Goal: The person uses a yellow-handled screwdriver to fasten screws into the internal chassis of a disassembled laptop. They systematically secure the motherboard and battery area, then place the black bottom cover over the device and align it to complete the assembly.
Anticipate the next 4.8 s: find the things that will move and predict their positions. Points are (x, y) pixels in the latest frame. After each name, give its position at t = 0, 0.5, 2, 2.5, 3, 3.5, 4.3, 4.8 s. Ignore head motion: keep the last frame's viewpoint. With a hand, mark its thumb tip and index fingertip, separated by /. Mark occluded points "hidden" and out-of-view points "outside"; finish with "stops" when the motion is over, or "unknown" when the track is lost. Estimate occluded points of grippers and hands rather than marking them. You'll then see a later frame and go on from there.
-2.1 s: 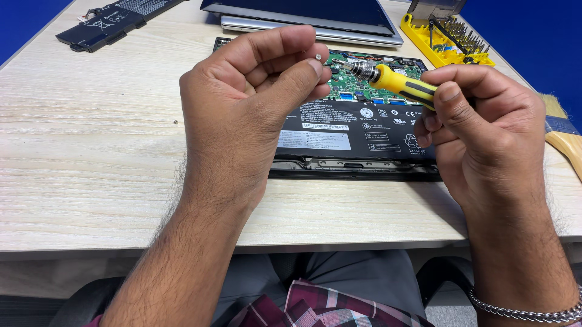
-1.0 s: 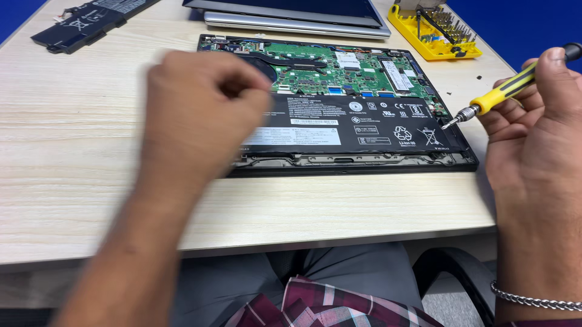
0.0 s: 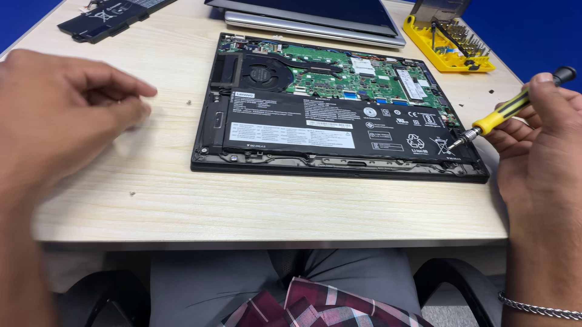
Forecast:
yellow and black screwdriver: (507, 111) (511, 105) (459, 109) (471, 51) (463, 53) (449, 64) (532, 47) (494, 47)
small silver screw: (132, 193) (134, 188) (404, 116) hidden hidden hidden hidden hidden
left hand: (137, 109)/(141, 96) (129, 199)/(127, 190) (404, 123)/(408, 112) (401, 145)/(384, 147) (397, 148)/(375, 153) (396, 152)/(373, 154) (397, 150)/(375, 155) (394, 152)/(370, 155)
right hand: (543, 83)/(538, 97) (542, 88)/(527, 99) (416, 116)/(413, 114) (453, 70)/(464, 72) (448, 74)/(454, 73) (435, 86)/(441, 78) outside/(577, 54) (516, 27)/(509, 41)

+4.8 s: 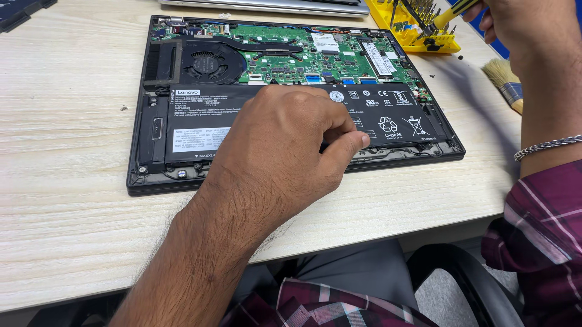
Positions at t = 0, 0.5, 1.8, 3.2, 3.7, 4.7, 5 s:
yellow and black screwdriver: (462, 7) (461, 9) (489, 22) (534, 37) outside (480, 52) (461, 57)
small dark screw: (432, 76) (432, 76) (432, 76) hidden hidden (347, 61) (346, 68)
left hand: (363, 139)/(337, 145) (360, 143)/(335, 149) (367, 141)/(349, 141) (412, 66)/(412, 65) (467, 2)/(464, 29) (327, 62)/(338, 62) (329, 65)/(333, 66)
right hand: outside outside/(471, 4) outside/(494, 15) outside/(533, 35) outside outside/(476, 47) (503, 34)/(463, 47)

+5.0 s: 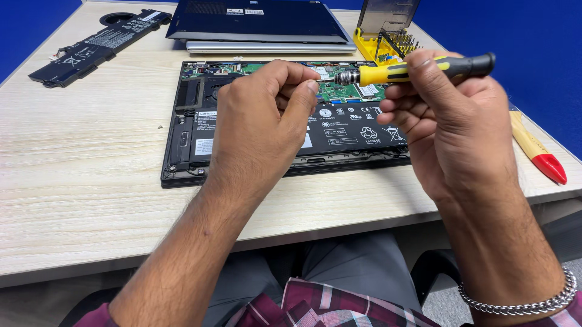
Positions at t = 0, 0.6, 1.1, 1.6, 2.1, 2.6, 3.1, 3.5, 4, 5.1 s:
yellow and black screwdriver: (407, 71) (464, 67) (462, 81) (453, 83) (446, 83) (433, 77) (443, 81) (444, 80) (447, 81) (459, 83)
small dark screw: (319, 81) (377, 119) (412, 142) (403, 142) (402, 143) hidden hidden hidden hidden hidden
left hand: (312, 82)/(316, 83) (326, 98)/(323, 89) (385, 159)/(383, 145) (385, 168)/(383, 144) (387, 168)/(383, 145) (397, 175)/(382, 144) (397, 176)/(389, 142) (396, 176)/(384, 152) (396, 174)/(391, 142) (394, 172)/(383, 142)
right hand: (429, 53)/(410, 64) (477, 45)/(470, 44) (470, 70)/(531, 7) (453, 80)/(519, 11) (440, 86)/(492, 26) (434, 79)/(474, 25) (455, 67)/(470, 45) (475, 61)/(477, 42) (474, 55)/(482, 39) (494, 60)/(512, 41)

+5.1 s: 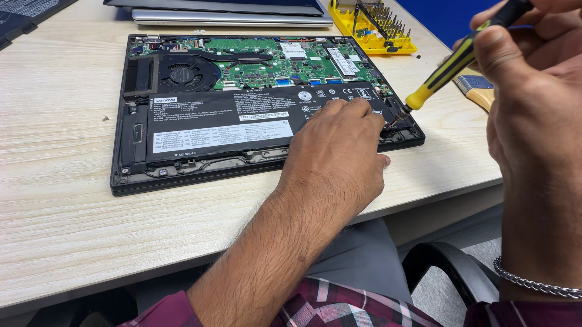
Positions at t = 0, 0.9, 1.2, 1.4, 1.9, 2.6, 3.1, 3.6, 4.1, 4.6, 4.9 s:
left hand: (383, 165)/(371, 131) (387, 131)/(373, 141) (384, 132)/(371, 143) (382, 134)/(370, 142) (380, 131)/(366, 138) (382, 134)/(366, 140) (382, 134)/(367, 142) (383, 129)/(367, 140) (379, 133)/(366, 144) (382, 135)/(365, 143) (391, 154)/(378, 124)
right hand: (493, 41)/(514, 19) (510, 46)/(536, 28) (505, 47)/(533, 28) (509, 49)/(536, 27) (495, 45)/(525, 16) (461, 54)/(494, 16) (463, 53)/(494, 15) (464, 52)/(495, 18) (460, 53)/(491, 19) (458, 55)/(489, 23) (473, 53)/(505, 17)

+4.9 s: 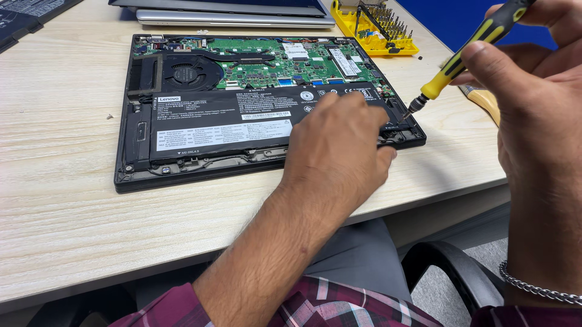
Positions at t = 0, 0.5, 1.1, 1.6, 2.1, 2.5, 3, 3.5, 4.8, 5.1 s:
yellow and black screwdriver: (462, 60) (451, 63) (445, 68) (447, 62) (433, 67) (437, 69) (432, 81) (427, 84) (423, 84) (414, 85)
left hand: (391, 154)/(378, 124) (388, 161)/(370, 143) (387, 162)/(370, 141) (388, 160)/(374, 139) (385, 164)/(380, 137) (372, 158)/(377, 140) (413, 138)/(399, 117) (410, 124)/(408, 104) (414, 116)/(408, 95) (412, 119)/(408, 86)
right hand: (473, 53)/(505, 18) (453, 68)/(513, 16) (446, 70)/(506, 9) (447, 70)/(503, 14) (426, 73)/outside (420, 78)/outside (435, 70)/(480, 20) (431, 61)/(472, 22) (414, 58)/(467, 32) (425, 57)/(453, 21)

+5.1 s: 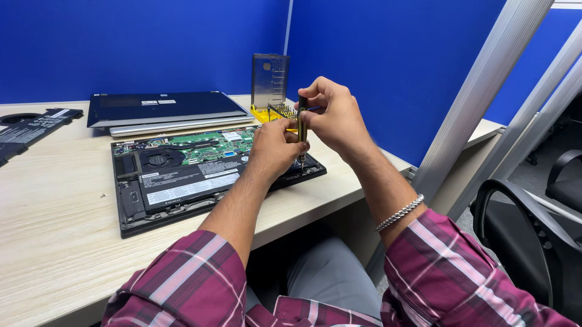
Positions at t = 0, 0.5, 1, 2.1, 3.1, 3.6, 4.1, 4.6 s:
yellow and black screwdriver: (302, 127) (309, 127) (305, 127) (310, 127) (359, 129) (339, 155) stops
left hand: (309, 146)/(303, 131) (312, 148)/(305, 139) (315, 153)/(302, 141) (311, 151)/(306, 137) (299, 169)/(301, 166) (302, 169)/(304, 166) (301, 170)/(300, 166) (296, 171)/(298, 170)
right hand: (298, 112)/(304, 95) (298, 113)/(318, 102) (296, 113)/(311, 101) (306, 110)/(317, 99) (355, 126)/(367, 121) (329, 169)/(323, 163) (319, 174)/(310, 169) (329, 164)/(321, 156)

